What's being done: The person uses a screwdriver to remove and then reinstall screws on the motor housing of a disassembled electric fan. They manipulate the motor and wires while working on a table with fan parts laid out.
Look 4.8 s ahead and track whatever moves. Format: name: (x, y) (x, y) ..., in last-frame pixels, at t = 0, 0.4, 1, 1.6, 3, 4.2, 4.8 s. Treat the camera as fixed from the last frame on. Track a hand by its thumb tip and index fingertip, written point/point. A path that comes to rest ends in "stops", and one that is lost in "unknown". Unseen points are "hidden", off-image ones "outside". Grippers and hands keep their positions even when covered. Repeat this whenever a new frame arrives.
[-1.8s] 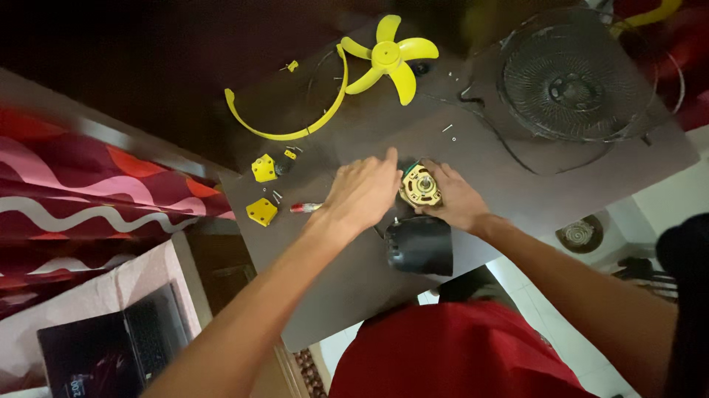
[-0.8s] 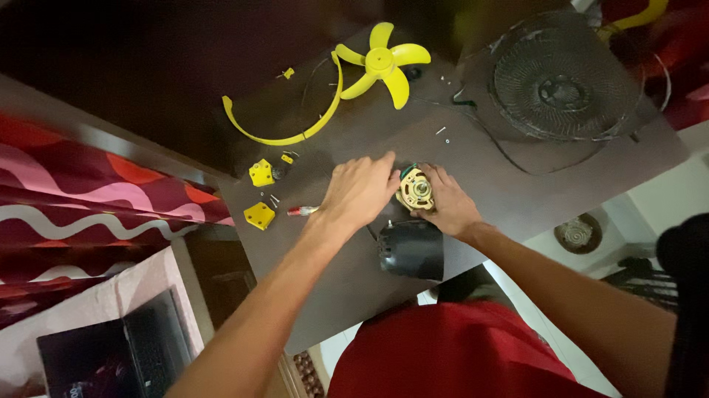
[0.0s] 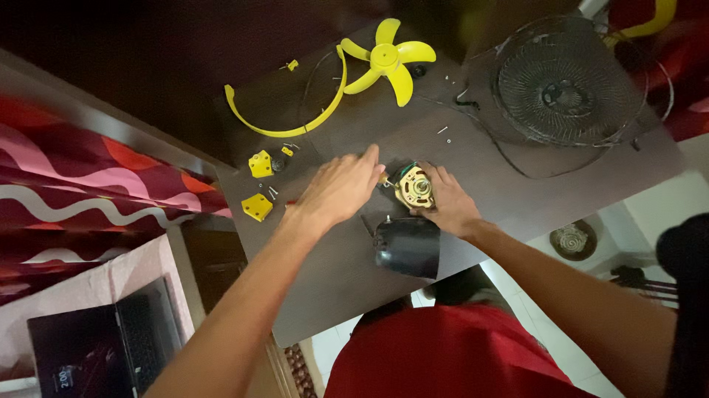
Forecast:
left hand: (381, 167)/(368, 162) (388, 159)/(372, 157) (390, 164)/(372, 158) (387, 159)/(376, 149) (390, 157)/(377, 144) (390, 162)/(382, 148) (385, 162)/(375, 147)

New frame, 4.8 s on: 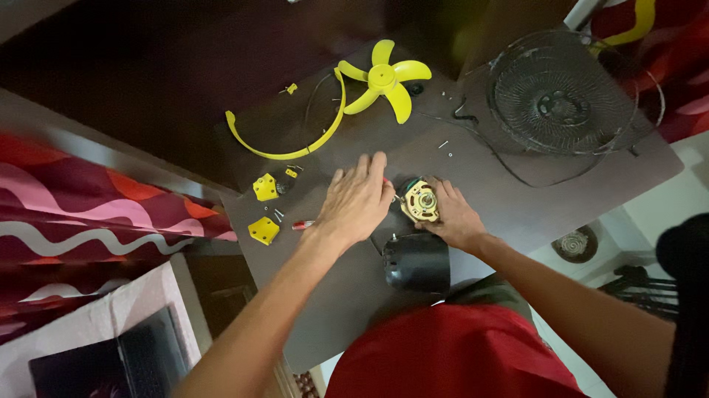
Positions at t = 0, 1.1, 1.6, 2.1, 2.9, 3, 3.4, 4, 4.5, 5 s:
left hand: (389, 183)/(379, 168) (383, 165)/(375, 160) (393, 176)/(388, 165) (398, 182)/(391, 159) (400, 180)/(394, 158) (399, 178)/(394, 156) (399, 177)/(395, 161) (392, 176)/(384, 163) (393, 170)/(386, 138) (387, 172)/(386, 139)
right hand: (416, 229)/(427, 178) (414, 222)/(428, 173) (415, 222)/(427, 172) (415, 224)/(427, 173) (414, 225)/(428, 174) (414, 224)/(428, 173) (415, 224)/(428, 176) (413, 227)/(434, 179) (446, 164)/(443, 158) (416, 170)/(411, 177)

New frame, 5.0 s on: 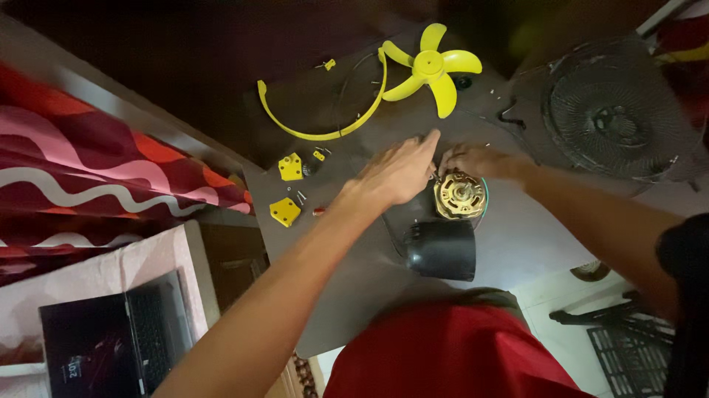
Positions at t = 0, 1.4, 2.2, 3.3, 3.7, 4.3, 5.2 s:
brass-colored fan motor with wires: (459, 196) (464, 204) (462, 205) (454, 205) stops
red-handled screwdriver: (433, 172) (440, 167) hidden (488, 164) (493, 168) hidden hidden
left hand: (428, 168)/(431, 133) (434, 166)/(443, 139) (459, 160)/(467, 125) (487, 163)/(500, 130) (497, 170)/(478, 151) (509, 170)/(496, 153) (507, 177)/(511, 140)
right hand: (449, 168)/(441, 175) (458, 183)/(450, 187) (472, 183)/(459, 184) (480, 198)/(470, 191) (476, 205)/(470, 199) stops

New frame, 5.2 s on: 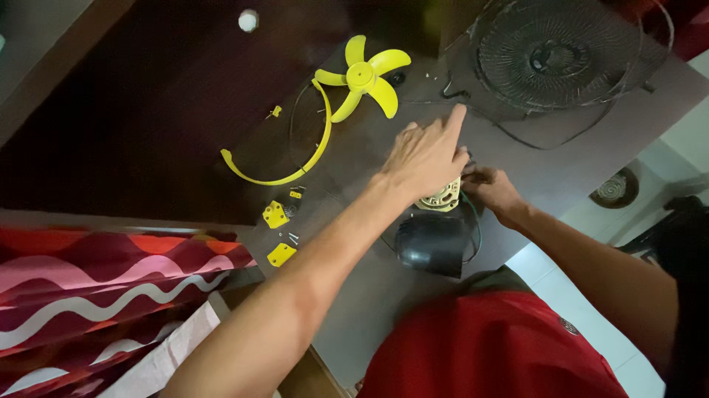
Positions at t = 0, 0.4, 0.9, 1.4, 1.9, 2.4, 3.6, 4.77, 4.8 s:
left hand: (464, 152)/(455, 115) (463, 148)/(448, 133) (457, 157)/(450, 137) (458, 158)/(458, 125) (464, 154)/(448, 144) (454, 157)/(447, 131) (462, 158)/(448, 132) (469, 153)/(453, 140) (470, 153)/(453, 140)

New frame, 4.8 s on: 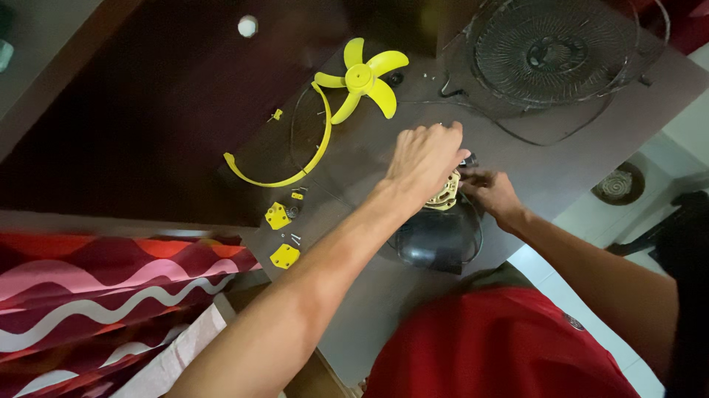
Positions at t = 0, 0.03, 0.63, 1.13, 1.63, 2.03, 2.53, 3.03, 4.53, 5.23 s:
left hand: (467, 152)/(451, 140) (468, 152)/(452, 139) (456, 167)/(464, 136) (476, 150)/(453, 140) (461, 144)/(449, 122) (464, 141)/(440, 137) (461, 143)/(449, 137) (453, 139)/(438, 136) (441, 144)/(428, 140) (434, 142)/(421, 142)
right hand: (460, 187)/(457, 176) (460, 187)/(457, 175) (461, 188)/(458, 179) (460, 188)/(458, 180) (460, 190)/(460, 181) (460, 190)/(459, 179) (460, 188)/(459, 179) (457, 187)/(455, 180) (460, 172)/(456, 171) (454, 168)/(449, 167)

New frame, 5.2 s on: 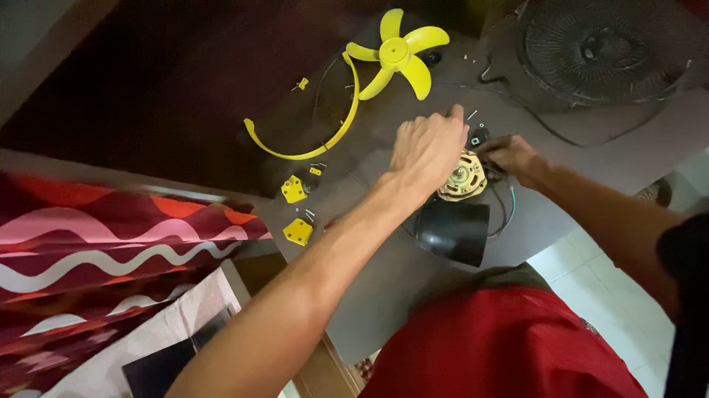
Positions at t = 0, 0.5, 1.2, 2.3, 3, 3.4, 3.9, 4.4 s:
red-handled screwdriver: hidden hidden hidden hidden hidden (452, 151) (457, 132) (453, 140)
left hand: (465, 127)/(451, 126) (458, 129)/(445, 125) (450, 134)/(438, 129) (481, 134)/(464, 115) (464, 135)/(449, 125) (455, 136)/(447, 122) (458, 133)/(455, 108) (454, 125)/(444, 114)
right hand: (480, 159)/(474, 156) (478, 159)/(468, 157) (468, 162)/(465, 165) (465, 178)/(468, 165) (457, 185)/(466, 165) (457, 184)/(461, 166) (462, 181)/(466, 164) (464, 182)/(465, 165)

